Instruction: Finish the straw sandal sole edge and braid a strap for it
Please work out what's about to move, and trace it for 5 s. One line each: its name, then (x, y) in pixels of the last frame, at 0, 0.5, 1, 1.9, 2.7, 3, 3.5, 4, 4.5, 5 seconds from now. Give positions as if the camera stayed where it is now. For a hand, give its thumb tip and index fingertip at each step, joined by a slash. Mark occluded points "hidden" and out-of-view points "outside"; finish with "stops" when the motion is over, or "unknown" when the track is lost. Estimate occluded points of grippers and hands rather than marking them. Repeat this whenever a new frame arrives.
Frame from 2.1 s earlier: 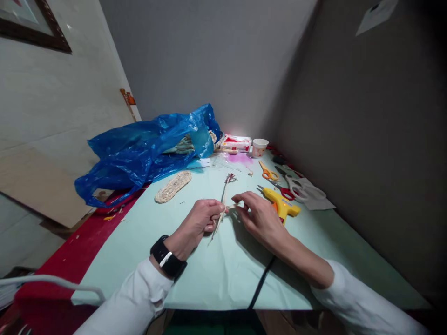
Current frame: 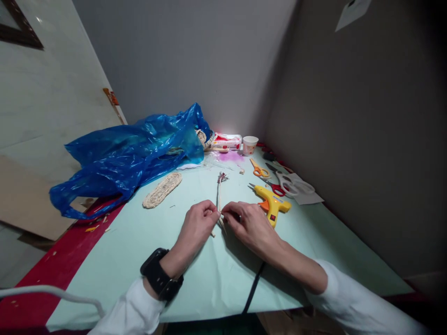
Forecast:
left hand: (222, 214)/(219, 219) (221, 216)/(217, 219) (222, 214)/(218, 219) (217, 219)/(216, 233) (222, 212)/(223, 218) (222, 214)/(222, 221) (221, 217)/(216, 225) (220, 217)/(215, 222) (221, 219)/(221, 225) (217, 225)/(220, 237)
right hand: (228, 216)/(223, 219) (223, 221)/(222, 230) (218, 212)/(218, 212) (223, 216)/(224, 220) (221, 210)/(221, 217) (224, 219)/(220, 223) (227, 218)/(228, 228) (220, 230)/(222, 239) (214, 213)/(222, 228) (219, 216)/(217, 224)

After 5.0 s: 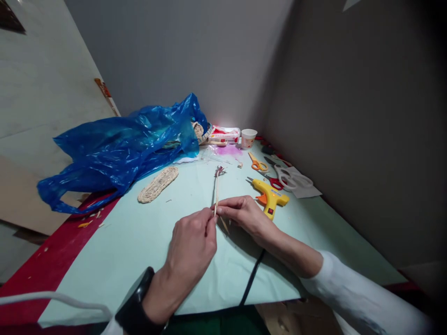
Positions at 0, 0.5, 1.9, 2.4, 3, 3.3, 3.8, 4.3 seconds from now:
left hand: (214, 219)/(216, 231) (219, 226)/(222, 231) (222, 214)/(216, 221) (220, 215)/(215, 221) (218, 215)/(217, 221) (215, 218)/(217, 228) (224, 236)/(231, 241) (230, 214)/(222, 222)
right hand: (215, 210)/(214, 218) (215, 209)/(213, 213) (232, 217)/(229, 220) (224, 223)/(223, 233) (213, 215)/(216, 226) (218, 213)/(217, 222) (216, 209)/(216, 216) (221, 216)/(220, 219)

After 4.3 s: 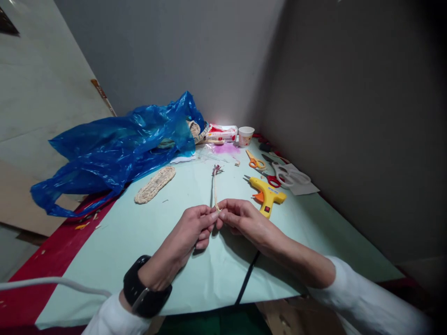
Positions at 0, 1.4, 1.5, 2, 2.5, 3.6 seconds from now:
yellow hot glue gun: (267, 194) (267, 194) (267, 194) (267, 194) (267, 194) (257, 197)
left hand: (226, 213)/(218, 221) (216, 219)/(217, 223) (215, 218)/(215, 222) (214, 211)/(213, 219) (213, 212)/(213, 220) (210, 213)/(210, 219)
right hand: (216, 215)/(217, 219) (218, 231)/(207, 229) (216, 233)/(206, 230) (272, 191)/(282, 190) (267, 195)/(275, 200) (255, 208)/(265, 218)

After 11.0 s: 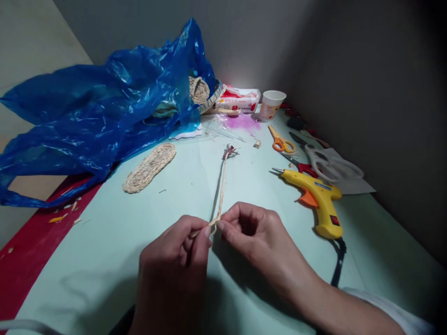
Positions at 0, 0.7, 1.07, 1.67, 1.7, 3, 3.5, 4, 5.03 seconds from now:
braided straw strap: (221, 194) (223, 193) (224, 193) (228, 199) (228, 198) (214, 200) (197, 177) (176, 152) (44, 209)
pink binder clip: (229, 151) (229, 151) (229, 151) (229, 151) (229, 151) (229, 151) (223, 149) (212, 120) (233, 167)
left hand: (207, 228)/(210, 240) (209, 252)/(226, 231) (204, 259)/(225, 236) (227, 209)/(223, 211) (230, 209)/(225, 213) (217, 211)/(212, 202) (186, 191)/(184, 193) (158, 175)/(155, 182) outside
right hand: (217, 227)/(223, 234) (224, 232)/(220, 239) (223, 224)/(225, 238) (226, 219)/(232, 234) (227, 221)/(235, 234) (249, 184)/(245, 183) (226, 149)/(222, 149) (216, 130)/(214, 129) (240, 170)/(238, 171)

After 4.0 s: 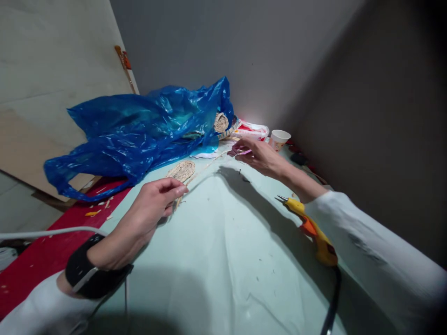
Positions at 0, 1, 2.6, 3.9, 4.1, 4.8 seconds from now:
braided straw strap: (203, 171) (134, 203) hidden (233, 191) (228, 191) (226, 184)
woven straw sandal sole: (180, 175) (180, 175) (168, 185) (223, 226) (218, 220) (222, 222)
pink binder clip: (234, 150) (251, 190) (191, 160) (257, 191) (250, 190) (247, 186)
left hand: (191, 188)/(185, 193) (102, 235)/(97, 237) outside (221, 204)/(218, 208) (214, 199)/(211, 203) (218, 203)/(216, 208)
right hand: (235, 158)/(233, 156) (256, 194)/(253, 194) (182, 159)/(186, 157) (271, 181)/(263, 176) (263, 192)/(260, 199) (241, 208)/(244, 204)

